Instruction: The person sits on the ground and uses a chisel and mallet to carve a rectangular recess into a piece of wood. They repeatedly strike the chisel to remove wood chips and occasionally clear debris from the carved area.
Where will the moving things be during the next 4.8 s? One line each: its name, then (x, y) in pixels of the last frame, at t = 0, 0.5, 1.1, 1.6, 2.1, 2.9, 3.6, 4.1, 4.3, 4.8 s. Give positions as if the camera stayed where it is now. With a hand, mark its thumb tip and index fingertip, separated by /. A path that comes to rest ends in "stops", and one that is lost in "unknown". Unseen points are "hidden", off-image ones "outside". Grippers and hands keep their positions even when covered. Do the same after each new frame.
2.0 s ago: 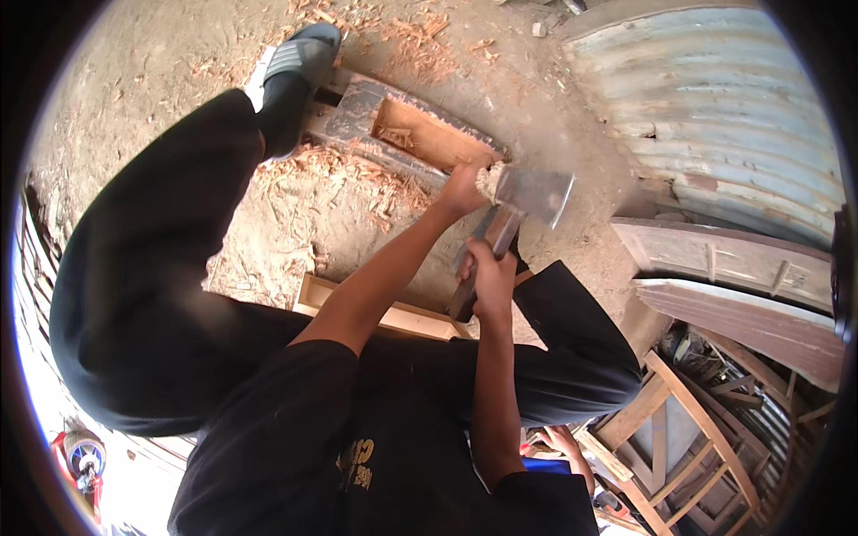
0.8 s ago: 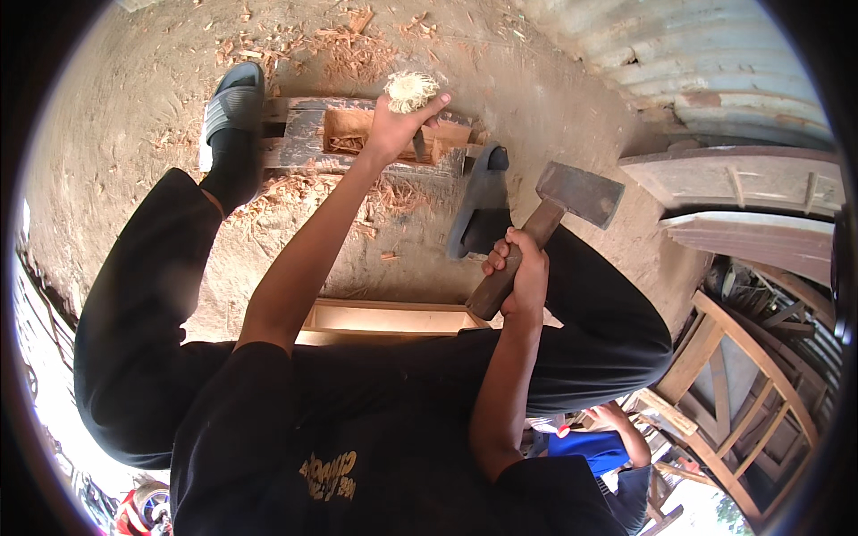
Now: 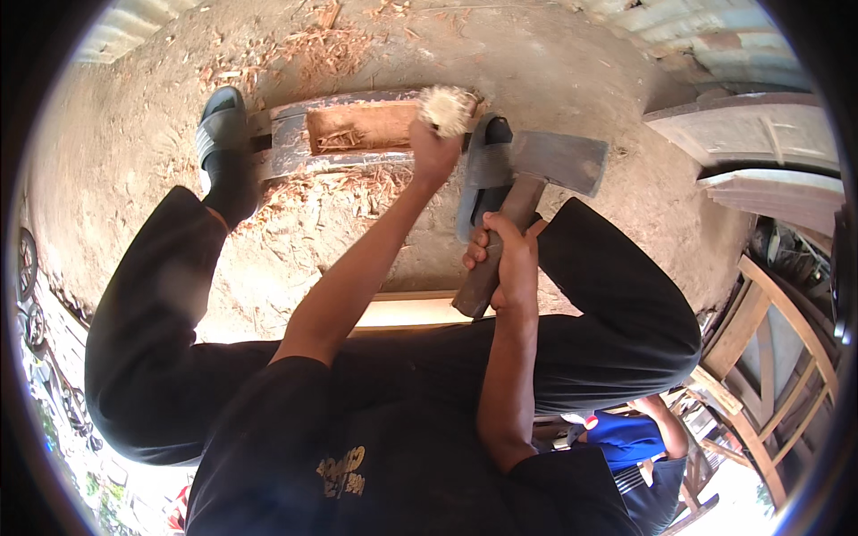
chisel with frayed wooden handle: (444, 115) (483, 130) (468, 118) (465, 126) (472, 138) (473, 133) (465, 127) (476, 135) (466, 126) (468, 134)
metal-headed mallet with wooden handle: (528, 201) (542, 205) (522, 202) (517, 200) (522, 198) (574, 206) (487, 190) (557, 196) (497, 174) (490, 183)
left hand: (470, 114)/(465, 101) (499, 138)/(486, 118) (488, 119)/(478, 105) (483, 135)/(479, 119) (489, 143)/(485, 127) (488, 143)/(485, 124) (483, 133)/(477, 114) (491, 141)/(482, 118) (484, 141)/(474, 117) (481, 144)/(480, 113)
right hand: (489, 214)/(491, 224) (508, 220)/(508, 229) (487, 223)/(490, 231) (483, 220)/(483, 230) (487, 224)/(487, 231) (498, 209)/(494, 220) (463, 219)/(464, 235) (488, 194)/(486, 220) (459, 208)/(462, 220) (464, 213)/(468, 227)

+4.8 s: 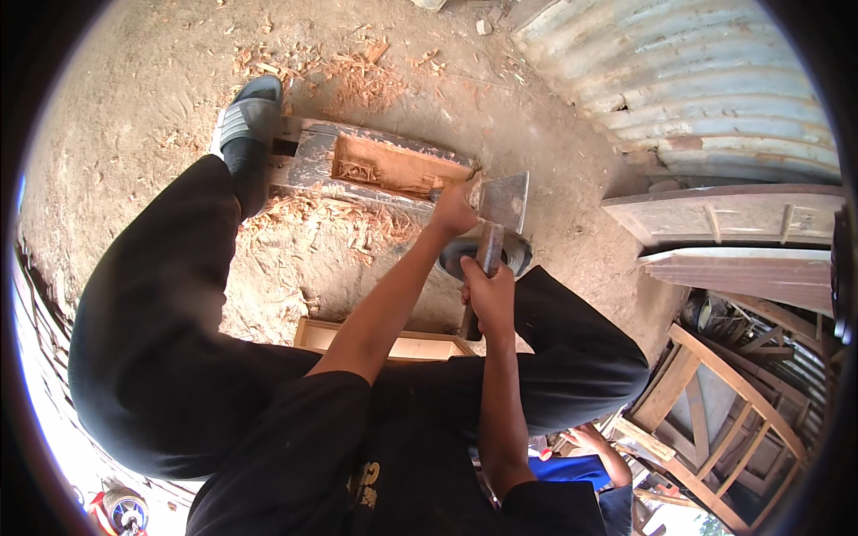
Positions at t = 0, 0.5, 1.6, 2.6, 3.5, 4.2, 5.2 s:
chisel with frayed wooden handle: (469, 193) (476, 199) (477, 197) (418, 128) (361, 112) (374, 127) (377, 163)
metal-headed mallet with wooden handle: (493, 237) (593, 252) (547, 250) (591, 269) (566, 270) (561, 268) (547, 263)
left hand: (478, 204)/(483, 178) (488, 205)/(486, 187) (494, 215)/(476, 172) (416, 107)/(424, 109) (323, 78)/(365, 84) (333, 89)/(376, 103) (356, 133)/(380, 150)
right hand: (468, 258)/(468, 270) (539, 259)/(530, 270) (514, 262)/(506, 276) (567, 280)/(560, 289) (544, 277)/(534, 280) (536, 274)/(529, 285) (525, 274)/(518, 284)

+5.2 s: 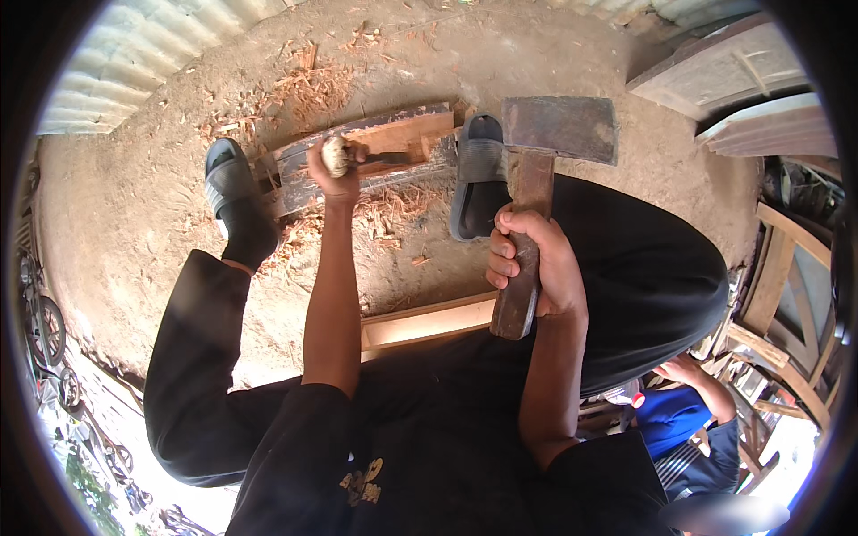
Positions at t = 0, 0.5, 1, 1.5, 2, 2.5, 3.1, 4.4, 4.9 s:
chisel with frayed wooden handle: (349, 157) (331, 145) (289, 152) (289, 155) (295, 156) (321, 151) (326, 112) (393, 79) (398, 77)
metal-headed mallet with wooden handle: (535, 188) (532, 194) (529, 193) (529, 193) (526, 192) (522, 193) (664, 134) (446, 22) (436, 29)
left hand: (314, 142)/(344, 144) (294, 130)/(325, 128) (258, 140)/(289, 137) (255, 143)/(285, 138) (264, 145)/(294, 138) (286, 139)/(317, 133) (345, 105)/(326, 98) (408, 74)/(406, 80) (412, 72)/(407, 73)
right hand: (509, 212)/(508, 227) (507, 220)/(504, 234) (504, 222)/(501, 234) (506, 216)/(503, 233) (505, 220)/(503, 233) (501, 221)/(499, 235) (661, 198)/(649, 208) (420, 30)/(442, 34) (403, 31)/(422, 40)

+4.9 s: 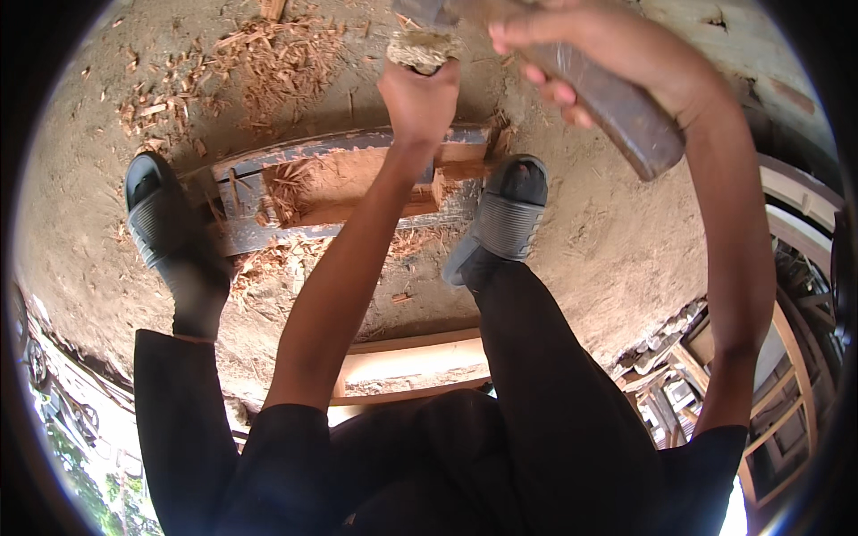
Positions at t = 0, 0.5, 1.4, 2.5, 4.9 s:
chisel with frayed wooden handle: (421, 64) (430, 59) (422, 64) (425, 68) (440, 74)
metal-headed mallet with wooden handle: (556, 56) (716, 105) (707, 110) (686, 91) hidden
left hand: (447, 63)/(437, 60) (457, 57)/(450, 62) (449, 62)/(440, 68) (458, 65)/(448, 82) (467, 70)/(454, 81)
right hand: (489, 33)/(513, 57) outside outside outside/(578, 6) unknown

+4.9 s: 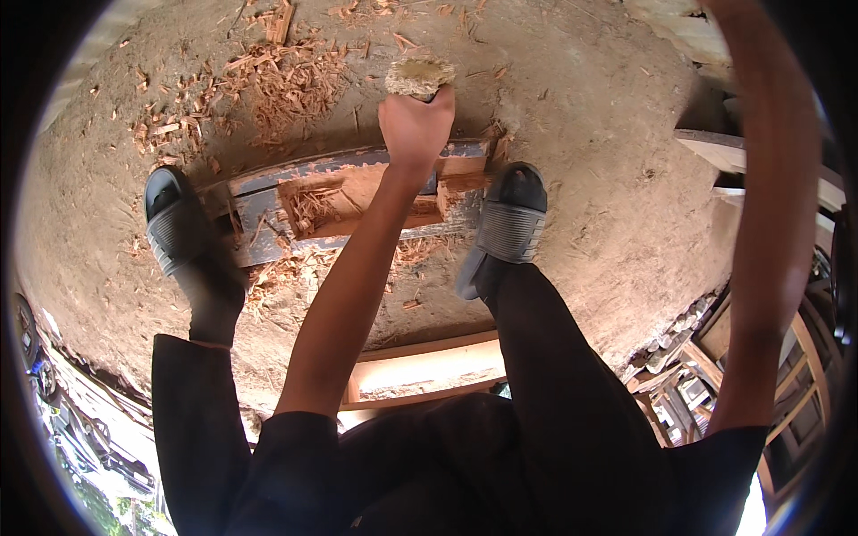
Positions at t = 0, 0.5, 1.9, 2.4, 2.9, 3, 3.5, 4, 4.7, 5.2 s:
chisel with frayed wooden handle: (421, 91) (402, 96) (357, 143) (363, 106) (387, 95) (394, 91) (375, 90) (379, 90) (383, 90) (350, 126)
metal-headed mallet with wooden handle: hidden (657, 31) (714, 192) (655, 145) (650, 139) (696, 128) (621, 74) (600, 56) (581, 50) (561, 116)
left hand: (445, 85)/(435, 97) (431, 89)/(421, 110) (393, 122)/(381, 128) (395, 90)/(389, 93) (408, 92)/(405, 115) (415, 94)/(411, 116) (401, 83)/(400, 104) (398, 85)/(385, 117) (410, 83)/(398, 111) (385, 111)/(383, 122)
right hand: outside outside (712, 199)/(681, 189) (652, 124)/(617, 125) (603, 65)/(574, 77) outside/(587, 23) outside/(495, 18) outside/(469, 18) outside (550, 106)/(535, 119)

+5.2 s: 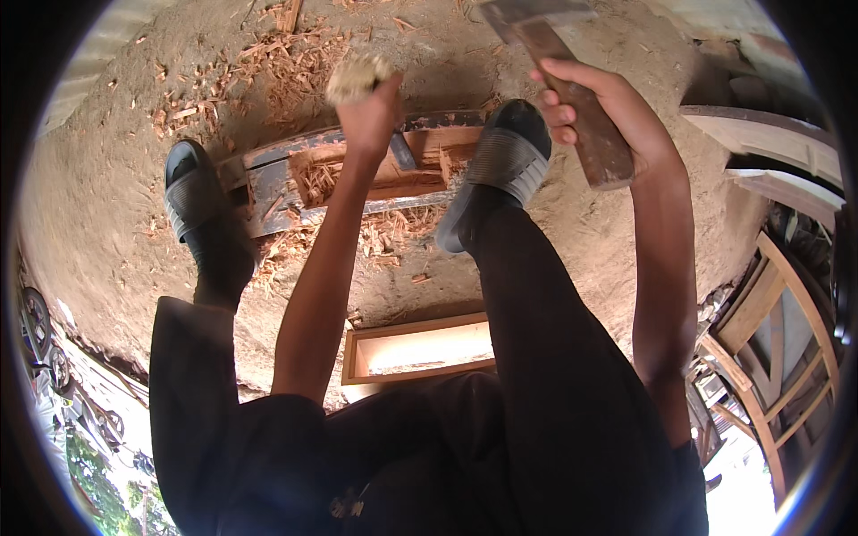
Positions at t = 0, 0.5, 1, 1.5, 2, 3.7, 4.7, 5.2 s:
chisel with frayed wooden handle: (367, 92) (354, 114) (454, 101) (510, 209) (534, 218) (496, 180) (509, 164) (505, 162)
metal-headed mallet with wooden handle: (560, 74) (616, 139) (610, 146) (608, 159) (602, 171) (542, 330) (654, 453) (707, 447)
left hand: (401, 80)/(398, 90) (385, 82)/(369, 114) (501, 109)/(485, 110) (523, 213)/(522, 189) (545, 232)/(537, 209) (528, 203)/(503, 154) (510, 174)/(497, 150) (502, 175)/(493, 149)
right hand: (549, 62)/(537, 78) (618, 130)/(601, 137) (609, 141)/(593, 148) (613, 159)/(596, 166) (606, 174)/(593, 181) (504, 344)/(510, 333) (589, 411)/(577, 381) (668, 416)/(653, 398)

